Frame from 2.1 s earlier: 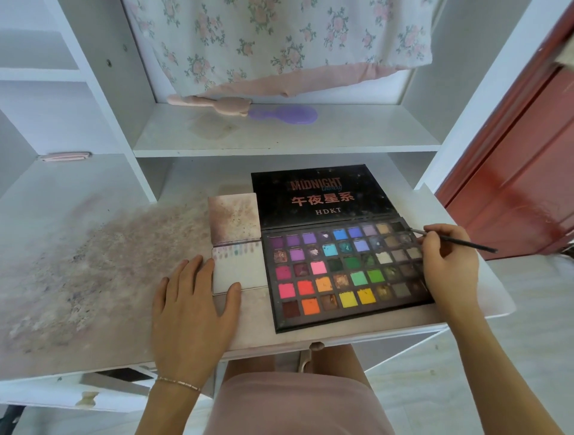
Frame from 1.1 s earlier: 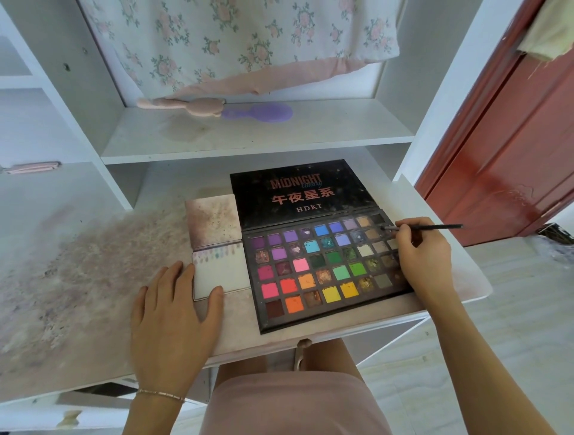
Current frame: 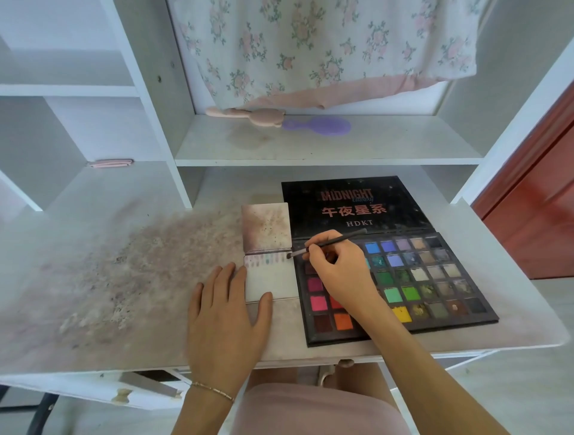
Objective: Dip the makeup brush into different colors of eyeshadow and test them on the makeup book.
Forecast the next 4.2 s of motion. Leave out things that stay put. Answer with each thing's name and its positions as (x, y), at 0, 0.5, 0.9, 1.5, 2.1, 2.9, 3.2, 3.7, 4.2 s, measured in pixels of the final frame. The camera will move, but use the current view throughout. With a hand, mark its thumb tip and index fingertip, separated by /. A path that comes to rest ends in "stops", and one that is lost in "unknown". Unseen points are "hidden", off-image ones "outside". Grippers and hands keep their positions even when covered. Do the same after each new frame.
thin black makeup brush: (327, 243) (324, 244) (324, 246) (332, 241) (378, 263) (359, 264) (358, 264) (335, 251) (288, 249)
left hand: (264, 299)/(241, 278) (262, 296)/(240, 277) (263, 294)/(241, 275) (265, 292)/(242, 272) (268, 298)/(244, 271) (269, 301)/(245, 275) (268, 300)/(245, 276) (263, 303)/(242, 277) (256, 308)/(246, 291)
right hand: (308, 243)/(305, 243) (304, 246)/(303, 248) (305, 246)/(302, 249) (313, 242)/(307, 242) (355, 262)/(346, 263) (337, 266)/(329, 275) (336, 266)/(329, 277) (314, 254)/(309, 257) (269, 253)/(266, 252)

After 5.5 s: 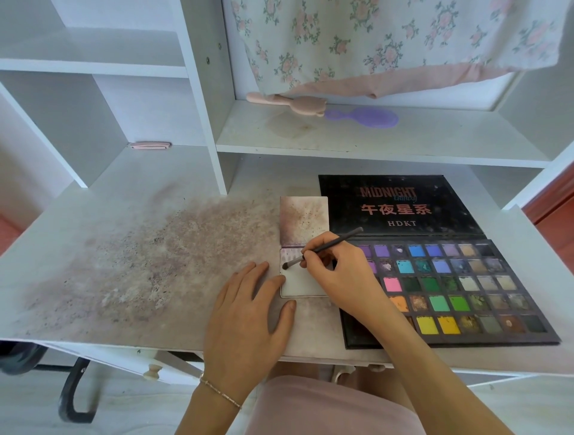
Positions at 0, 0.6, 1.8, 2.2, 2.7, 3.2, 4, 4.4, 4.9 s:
thin black makeup brush: (323, 248) (369, 230) (430, 276) (385, 260) (330, 249) (328, 250) (330, 250) (343, 243) (450, 249)
right hand: (302, 251)/(300, 250) (344, 230)/(334, 223) (396, 274)/(391, 279) (357, 259)/(357, 262) (308, 251)/(309, 251) (306, 252)/(308, 252) (307, 252)/(308, 252) (319, 242)/(317, 238) (415, 251)/(409, 254)

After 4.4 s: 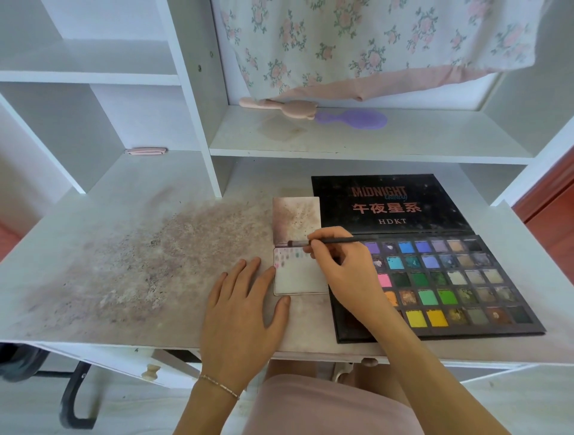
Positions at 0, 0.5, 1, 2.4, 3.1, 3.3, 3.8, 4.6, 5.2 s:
thin black makeup brush: (333, 240) (435, 244) (425, 263) (325, 247) (323, 250) (323, 250) (323, 248) (425, 252) (456, 270)
right hand: (310, 241)/(307, 236) (403, 246)/(396, 250) (398, 266)/(395, 275) (302, 249)/(304, 248) (302, 251)/(304, 251) (302, 249)/(305, 250) (303, 249)/(304, 248) (391, 249)/(382, 245) (423, 267)/(419, 270)

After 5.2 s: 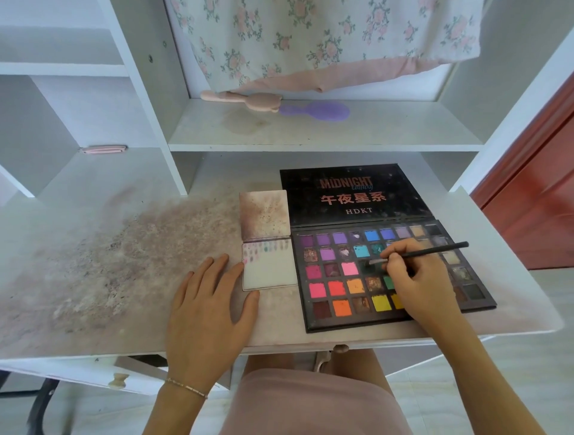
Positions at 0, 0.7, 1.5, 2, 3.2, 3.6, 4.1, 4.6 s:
thin black makeup brush: (415, 254) (419, 254) (300, 237) (297, 239) (297, 240) (332, 229) (447, 245) (438, 250)
right hand: (387, 253)/(382, 256) (389, 254)/(384, 260) (280, 238)/(278, 238) (280, 241)/(276, 243) (280, 240)/(278, 242) (311, 227)/(299, 223) (420, 241)/(410, 247) (409, 249)/(404, 260)

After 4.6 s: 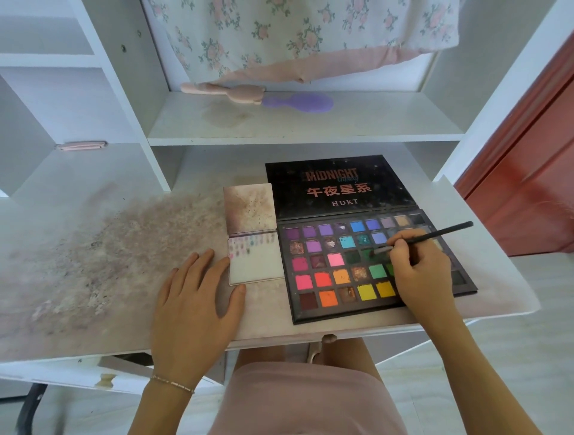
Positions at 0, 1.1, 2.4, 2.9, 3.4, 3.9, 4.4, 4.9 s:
thin black makeup brush: (421, 238) (294, 226) (288, 231) (298, 223) (397, 222) (432, 229) (426, 230) (427, 229)
right hand: (393, 238)/(387, 249) (276, 225)/(273, 228) (272, 232)/(270, 234) (280, 223)/(273, 219) (372, 223)/(362, 227) (411, 233)/(405, 236) stops

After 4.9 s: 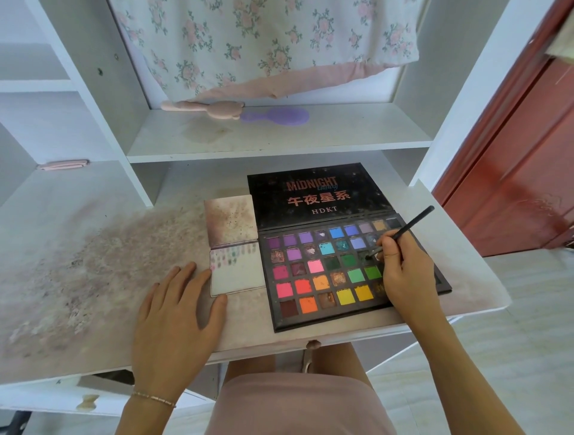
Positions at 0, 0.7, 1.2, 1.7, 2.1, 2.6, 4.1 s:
thin black makeup brush: (400, 232) (328, 227) (274, 233) (272, 236) (271, 235) (271, 236) (424, 250)
right hand: (384, 237)/(379, 243) (307, 231)/(301, 237) (256, 236)/(252, 237) (254, 240)/(252, 240) (254, 239)/(252, 241) (255, 240)/(252, 242) (402, 246)/(395, 252)

